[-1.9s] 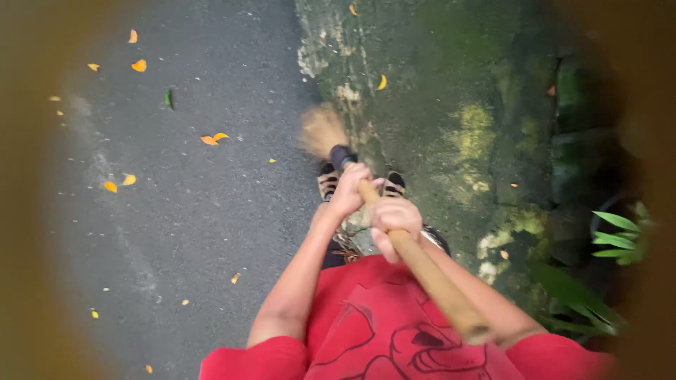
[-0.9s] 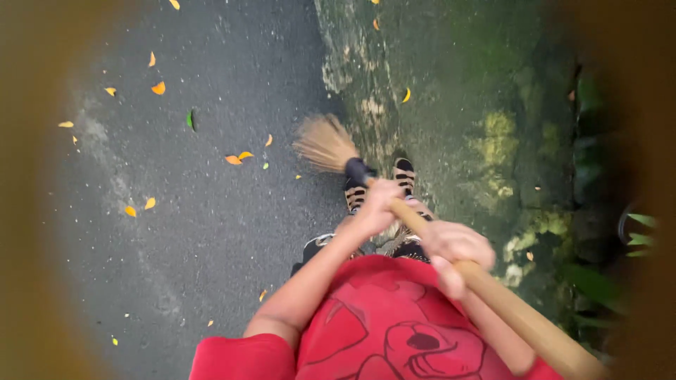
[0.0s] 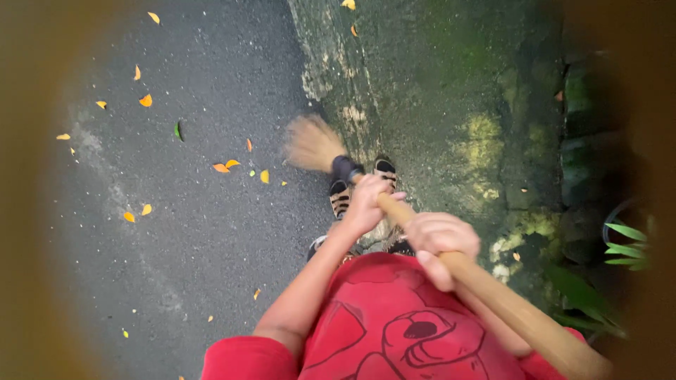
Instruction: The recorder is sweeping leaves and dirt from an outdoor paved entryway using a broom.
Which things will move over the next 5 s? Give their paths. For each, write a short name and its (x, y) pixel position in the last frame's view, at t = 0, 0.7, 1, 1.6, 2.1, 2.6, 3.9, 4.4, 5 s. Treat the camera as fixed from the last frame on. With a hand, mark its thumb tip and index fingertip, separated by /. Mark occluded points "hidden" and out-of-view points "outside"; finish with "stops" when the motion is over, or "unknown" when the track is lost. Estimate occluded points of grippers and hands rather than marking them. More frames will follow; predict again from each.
stick broom with bamboo handle: (395, 209) (385, 190) (438, 157) (338, 129) (377, 71) (366, 45) (249, 61) (196, 17) (155, 33)
left hand: (404, 198)/(385, 198) (400, 180)/(384, 182) (454, 146)/(433, 143) (365, 131)/(347, 132) (403, 77)/(392, 77) (387, 66)/(368, 68) (279, 53)/(274, 64) (253, 14)/(237, 25) (207, 27)/(196, 42)
right hand: (418, 255)/(431, 257) (407, 231)/(416, 232) (447, 217)/(466, 221) (337, 162)/(352, 165) (348, 96)/(360, 97) (384, 44)/(402, 45) (215, 87)/(226, 82) (136, 38)/(152, 33) (104, 34)/(111, 28)

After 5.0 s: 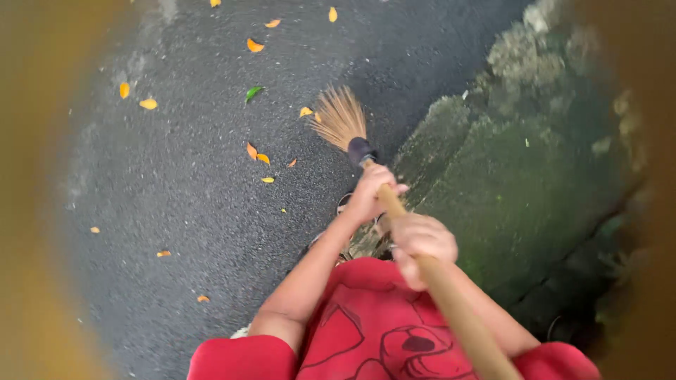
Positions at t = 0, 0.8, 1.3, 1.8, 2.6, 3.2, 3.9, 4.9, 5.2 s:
stick broom with bamboo handle: (392, 203) (284, 176) (282, 180) (226, 164) (178, 114) (204, 113) (187, 61) (154, 34) outside
left hand: (405, 191)/(390, 190) (315, 167)/(299, 168) (320, 174)/(309, 173) (255, 145)/(246, 157) (208, 83)/(204, 100) (228, 93)/(225, 108) (207, 52)/(208, 69) (180, 29)/(186, 47) outside
right hand: (395, 248)/(403, 251) (262, 215)/(275, 219) (235, 214)/(244, 219) (209, 192)/(231, 188) (151, 146)/(166, 141) (189, 118)/(195, 110) (170, 38)/(175, 24) outside outside

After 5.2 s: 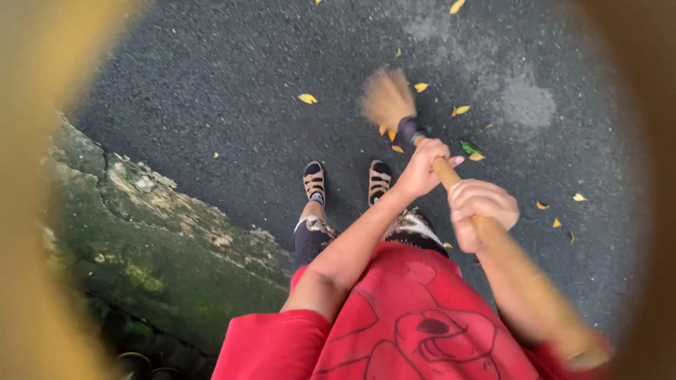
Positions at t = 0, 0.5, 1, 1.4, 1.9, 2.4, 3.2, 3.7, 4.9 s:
stick broom with bamboo handle: (447, 175) (349, 181) (449, 154) (416, 197) (580, 197) (495, 257) (590, 256) outside outside
left hand: (458, 165)/(441, 165) (363, 163)/(348, 171) (467, 140)/(446, 141) (421, 178)/(405, 186) (574, 173)/(554, 177) (492, 231)/(477, 238) (570, 228)/(558, 237) outside outside
right hand: (453, 211)/(462, 217) (373, 214)/(382, 212) (455, 193)/(464, 199) (454, 230)/(463, 230) (616, 245)/(627, 249) (544, 300)/(553, 300) (664, 294)/(675, 289) outside outside

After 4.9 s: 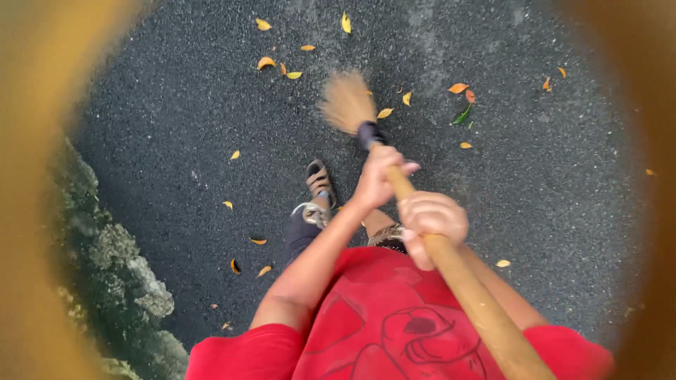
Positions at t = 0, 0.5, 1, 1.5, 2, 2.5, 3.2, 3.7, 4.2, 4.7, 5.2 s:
stick broom with bamboo handle: (401, 185) (439, 154) (345, 135) (434, 77) (343, 60) (392, 0) (276, 38) outside outside outside outside
broad orange leaf: (265, 62) (265, 62) (265, 62) (265, 62) (265, 62) (265, 62) (265, 62) (265, 62) (272, 38) outside outside
left hand: (415, 170)/(397, 173) (443, 150)/(427, 150) (366, 126)/(348, 133) (442, 79)/(424, 81) (356, 56)/(339, 66) (412, 11)/(394, 18) (299, 38)/(285, 49) outside outside/(361, 7) outside outside
right hand: (406, 228)/(418, 232) (450, 169)/(458, 183) (351, 162)/(363, 166) (451, 74)/(462, 85) (360, 78)/(370, 64) (386, 6)/(398, 6) (285, 47)/(288, 34) outside outside outside outside

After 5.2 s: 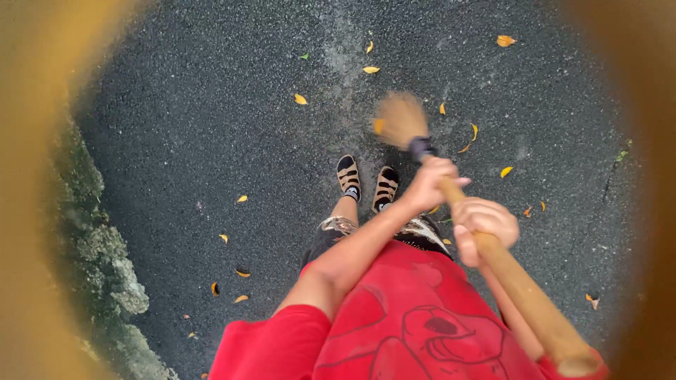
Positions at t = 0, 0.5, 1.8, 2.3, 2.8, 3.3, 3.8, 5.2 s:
stick broom with bamboo handle: (452, 192) (363, 176) (517, 102) (493, 159) (550, 201) (522, 234) (593, 256) (553, 338)
broad orange leaf: (378, 126) (406, 127) (406, 127) (406, 127) (406, 127) (406, 127) (595, 188) hidden
left hand: (465, 185)/(446, 183) (380, 160)/(362, 166) (513, 100)/(494, 101) (492, 144)/(469, 145) (545, 192)/(527, 186) (513, 211)/(496, 213) (590, 237)/(568, 231) (542, 308)/(528, 312)
right hand: (454, 223)/(467, 235) (372, 219)/(384, 218) (544, 114)/(555, 129) (531, 193)/(539, 207) (589, 234)/(587, 241) (573, 282)/(579, 282) (628, 302)/(634, 311) outside

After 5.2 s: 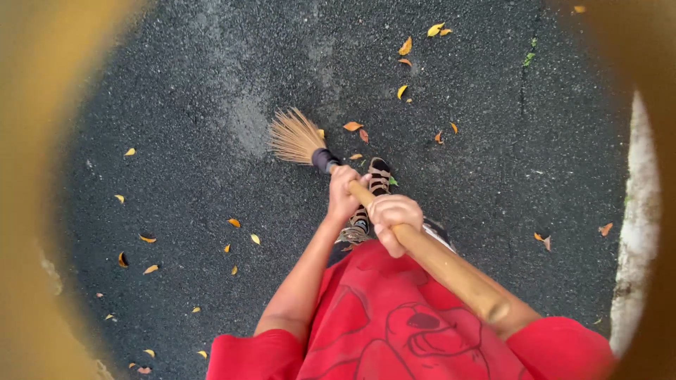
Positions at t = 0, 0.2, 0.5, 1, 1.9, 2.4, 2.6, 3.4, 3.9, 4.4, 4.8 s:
stick broom with bamboo handle: (362, 194) (415, 203) (449, 221) (451, 232) (480, 289) (573, 302) (546, 301) (605, 306) (638, 288) (535, 284) (662, 241)
left hand: (376, 179)/(359, 186) (426, 193)/(409, 194) (465, 205)/(449, 203) (449, 212)/(435, 217) (478, 263)/(465, 268) (565, 276)/(548, 277) (533, 271)/(517, 276) (588, 277)/(572, 280) (633, 269)/(616, 268) (521, 254)/(508, 261) (644, 219)/(623, 221)
right hand: (383, 229)/(391, 230) (426, 233)/(430, 232) (449, 262)/(461, 267) (479, 261)/(485, 264) (511, 335)/(515, 333) (610, 359)/(619, 363) (594, 354)/(603, 354) (665, 366)/(673, 365) (670, 332)/outside (587, 327)/(595, 324) outside

